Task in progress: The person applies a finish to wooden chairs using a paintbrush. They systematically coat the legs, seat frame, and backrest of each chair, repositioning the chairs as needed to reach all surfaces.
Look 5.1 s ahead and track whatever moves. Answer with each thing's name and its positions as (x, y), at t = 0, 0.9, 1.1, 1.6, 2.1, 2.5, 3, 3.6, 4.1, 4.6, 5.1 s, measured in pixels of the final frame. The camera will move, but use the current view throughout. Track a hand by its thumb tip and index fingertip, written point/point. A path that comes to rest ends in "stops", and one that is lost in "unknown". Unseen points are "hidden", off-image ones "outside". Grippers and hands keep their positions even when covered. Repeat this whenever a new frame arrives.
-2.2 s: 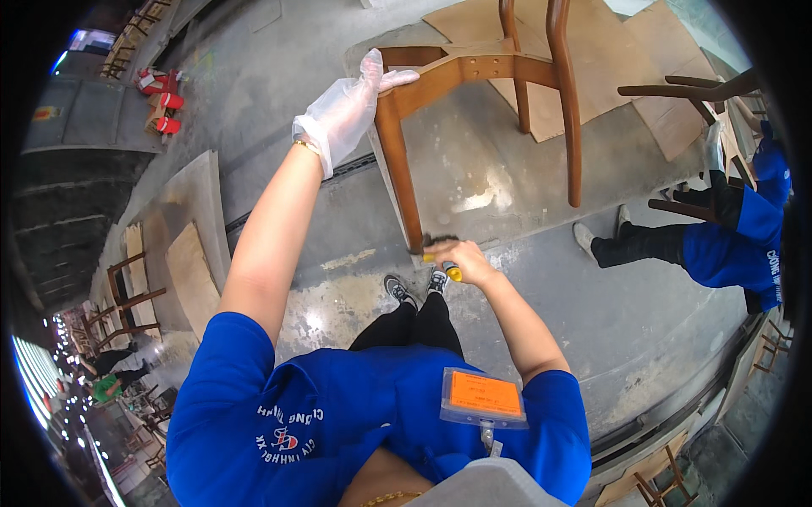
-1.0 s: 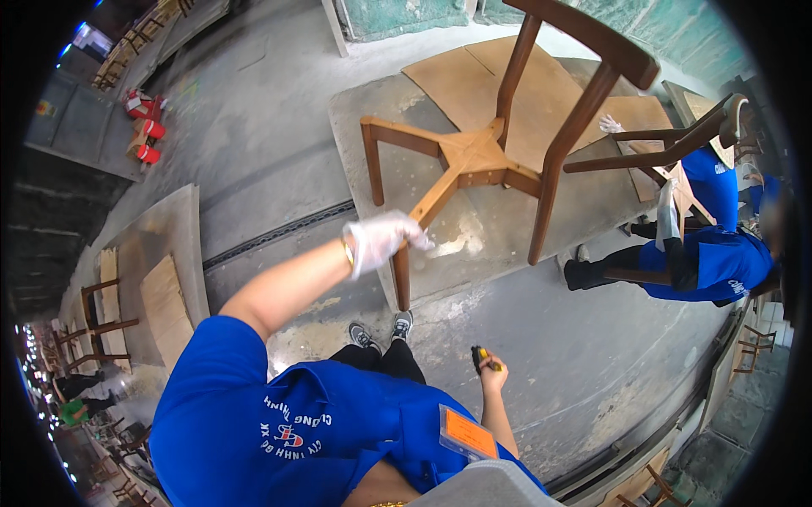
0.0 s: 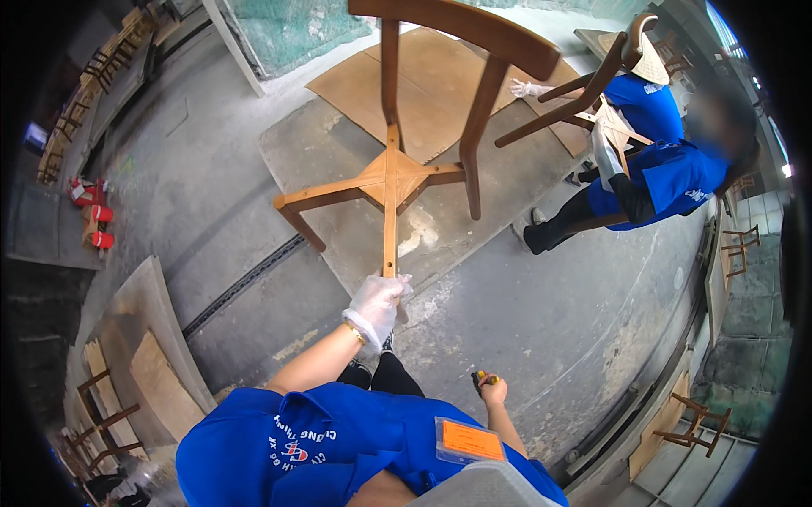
yellow-handled paintbrush: (483, 379) (483, 434) (472, 443) (484, 420) (400, 355) (322, 284) (230, 397) (168, 439) (147, 446) (155, 445) (160, 456)
brown wooden chair frame: (392, 179) (427, 134) (435, 133) (418, 141) stops
left hand: (402, 284)/(405, 287) (501, 182)/(500, 189) (508, 179)/(506, 185) (454, 248)/(449, 241) (263, 424)/(260, 427) (345, 482)/(350, 483) (314, 498)/(316, 496) outside outside/(199, 502) (119, 448)/(126, 439) (112, 424)/(112, 410)
right hand: (483, 384)/(480, 381) (484, 429)/(483, 424) (470, 444)/(470, 440) (474, 417)/(477, 413) (450, 298)/(448, 291) (327, 296)/(323, 289) (232, 399)/(232, 398) (170, 441)/(170, 441) (150, 448)/(146, 447) (153, 444)/(153, 442) (161, 456)/(160, 458)

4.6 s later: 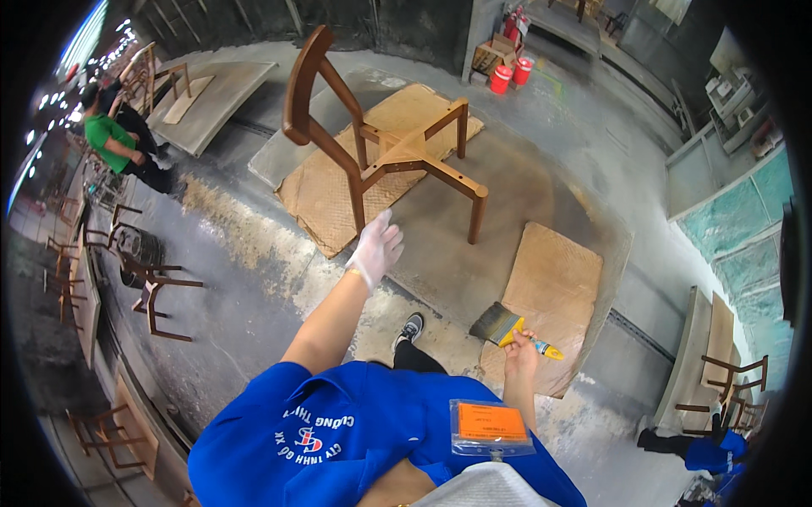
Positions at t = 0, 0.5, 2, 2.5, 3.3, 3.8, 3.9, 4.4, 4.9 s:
yellow-handled paintbrush: (514, 332) (514, 355) (473, 367) (467, 362) (492, 278) (414, 243) (395, 247) (369, 302) (373, 303)
brown wooden chair frame: (403, 152) (401, 151) (385, 116) (381, 108) (376, 112) stops
large worn cardboard sheet: (374, 165) (374, 165) (374, 165) (374, 165) (374, 165) (374, 165) (374, 165) (358, 188) (375, 200)
left hand: (385, 214)/(386, 220) (367, 167)/(387, 163) (385, 100)/(387, 110) (388, 95)/(381, 107) (276, 216)/(279, 227) (291, 227)/(293, 232) (290, 224)/(292, 229) (308, 229)/(308, 237) (324, 256)/(323, 262)
right hand: (516, 330)/(526, 332) (513, 355)/(521, 360) (468, 367)/(476, 370) (463, 362)/(472, 365) (495, 279)/(502, 282) (416, 243)/(422, 246) (398, 248)/(403, 250) (368, 304)/(373, 304) (369, 308)/(374, 308)

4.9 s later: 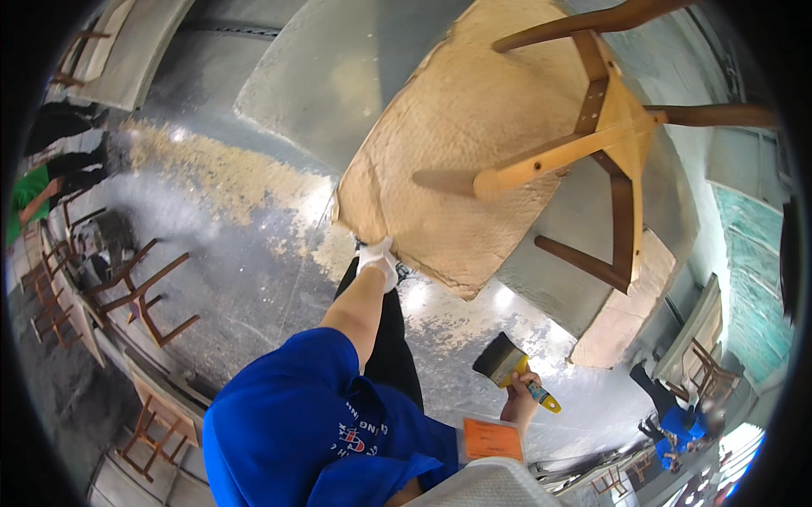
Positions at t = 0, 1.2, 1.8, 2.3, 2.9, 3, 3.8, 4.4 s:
yellow-handled paintbrush: (519, 371) (581, 335) (737, 327) hidden hidden hidden hidden hidden
brown wooden chair frame: (624, 127) (624, 127) (621, 160) stops
large worn cardboard sheet: (463, 146) (523, 141) stops
left hand: (389, 235)/(384, 236) (501, 217)/(494, 185) (452, 225)/(448, 181) (441, 215)/(449, 153) (374, 174)/(361, 121) (369, 169)/(356, 120) (292, 164)/(281, 146) (299, 136)/(290, 128)
right hand: (514, 376)/(524, 381) (570, 327)/(579, 340) (732, 321)/(725, 332) unknown

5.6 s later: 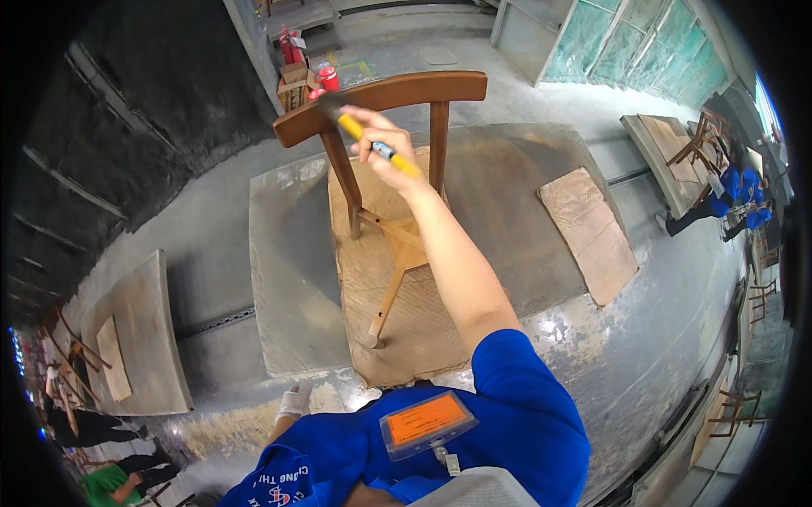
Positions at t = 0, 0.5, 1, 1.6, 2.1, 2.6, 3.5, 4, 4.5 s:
yellow-handled paintbrush: (360, 132) (293, 160) (444, 165) (441, 196) (442, 184) (384, 229) (380, 237) (485, 363) (535, 374)
brown wooden chair frame: (411, 242) (411, 242) (411, 242) (411, 242) (411, 242) (411, 242) (411, 242) (414, 247) (406, 219)
left hand: (311, 387)/(304, 385) (318, 388)/(308, 390) (315, 403)/(305, 405) (321, 375)/(311, 374) (319, 403)/(308, 404) (312, 393)/(300, 391) (333, 382)/(323, 380) (395, 327)/(382, 308) (374, 280)/(364, 261)
right hand: (361, 154)/(355, 155) (283, 182)/(297, 187) (442, 175)/(445, 177) (445, 197)/(444, 200) (444, 189)/(446, 189) (392, 238)/(390, 240) (381, 243)/(381, 242) (473, 365)/(476, 374) (537, 369)/(543, 375)

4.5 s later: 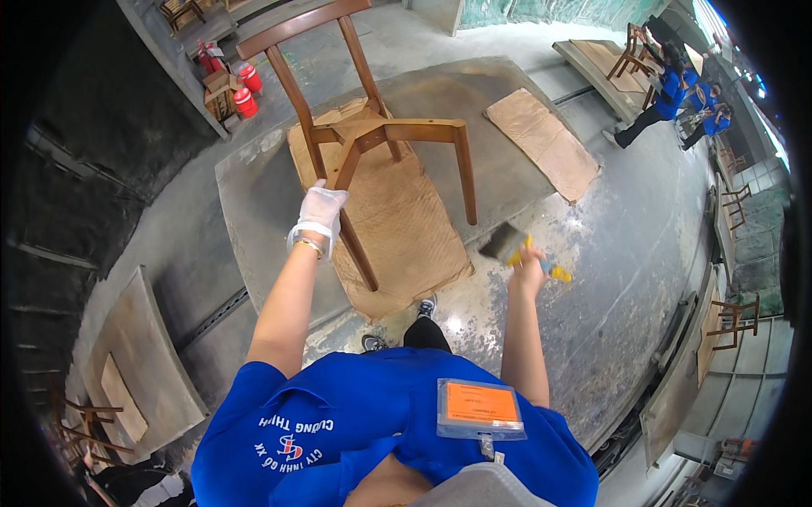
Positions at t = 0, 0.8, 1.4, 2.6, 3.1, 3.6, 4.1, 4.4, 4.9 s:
yellow-handled paintbrush: (524, 251) (477, 148) (462, 107) (475, 111) (464, 101) (464, 107) (468, 121) (479, 150) (512, 219)
brown wooden chair frame: (362, 128) (362, 115) (354, 103) (361, 94) (354, 99) (357, 101) (362, 101) (362, 96) (375, 92)
left hand: (345, 191)/(332, 181) (321, 164)/(313, 158) (304, 128)/(299, 127) (312, 110)/(307, 109) (315, 109)/(308, 111) (319, 105)/(315, 114) (320, 100)/(319, 110) (320, 101)/(320, 109) (329, 109)/(323, 106)
right hand: (524, 246)/(531, 250) (476, 145)/(483, 147) (456, 110)/(466, 114) (481, 115)/(490, 114) (464, 110)/(466, 111) (471, 120)/(475, 119) (474, 132)/(474, 130) (484, 156)/(486, 153) (513, 219)/(508, 218)

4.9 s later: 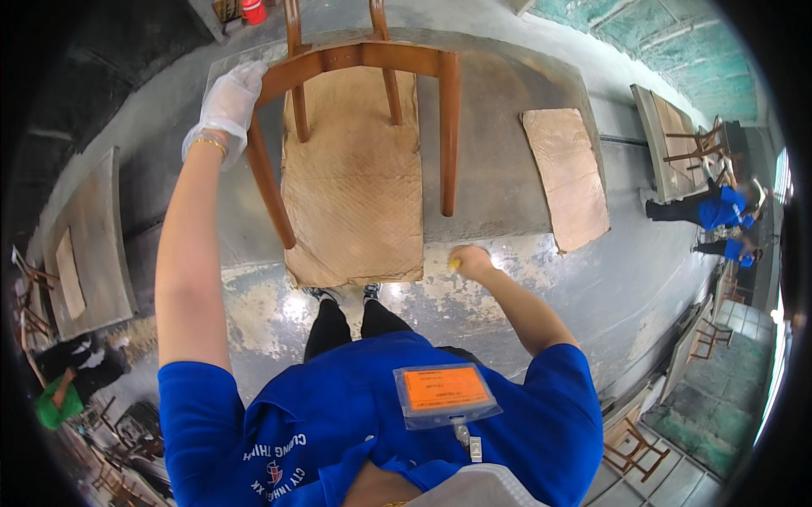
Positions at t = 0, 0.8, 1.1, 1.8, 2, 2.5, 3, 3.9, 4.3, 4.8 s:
yellow-handled paintbrush: (457, 261) (480, 166) (487, 168) (468, 194) (467, 141) (437, 109) (391, 86) (384, 89) (369, 110) (451, 110)
brown wooden chair frame: (343, 55) (355, 54) (356, 54) (361, 58) (357, 61) (359, 60) (355, 61) (353, 62) (369, 70) (379, 69)
left hand: (259, 73)/(261, 63) (264, 76)/(269, 66) (266, 74)/(270, 64) (273, 79)/(280, 70) (278, 84)/(285, 74) (296, 86)/(300, 74) (302, 94)/(307, 82) (296, 87)/(302, 81) (301, 92)/(303, 88) (317, 101)/(314, 88)
right hand: (457, 261)/(453, 258) (480, 151)/(484, 147) (488, 174)/(496, 181) (466, 180)/(467, 186) (458, 125)/(453, 132) (421, 117)/(421, 114) (387, 100)/(383, 97) (365, 98)/(370, 97) (357, 127)/(372, 128) (432, 109)/(433, 115)

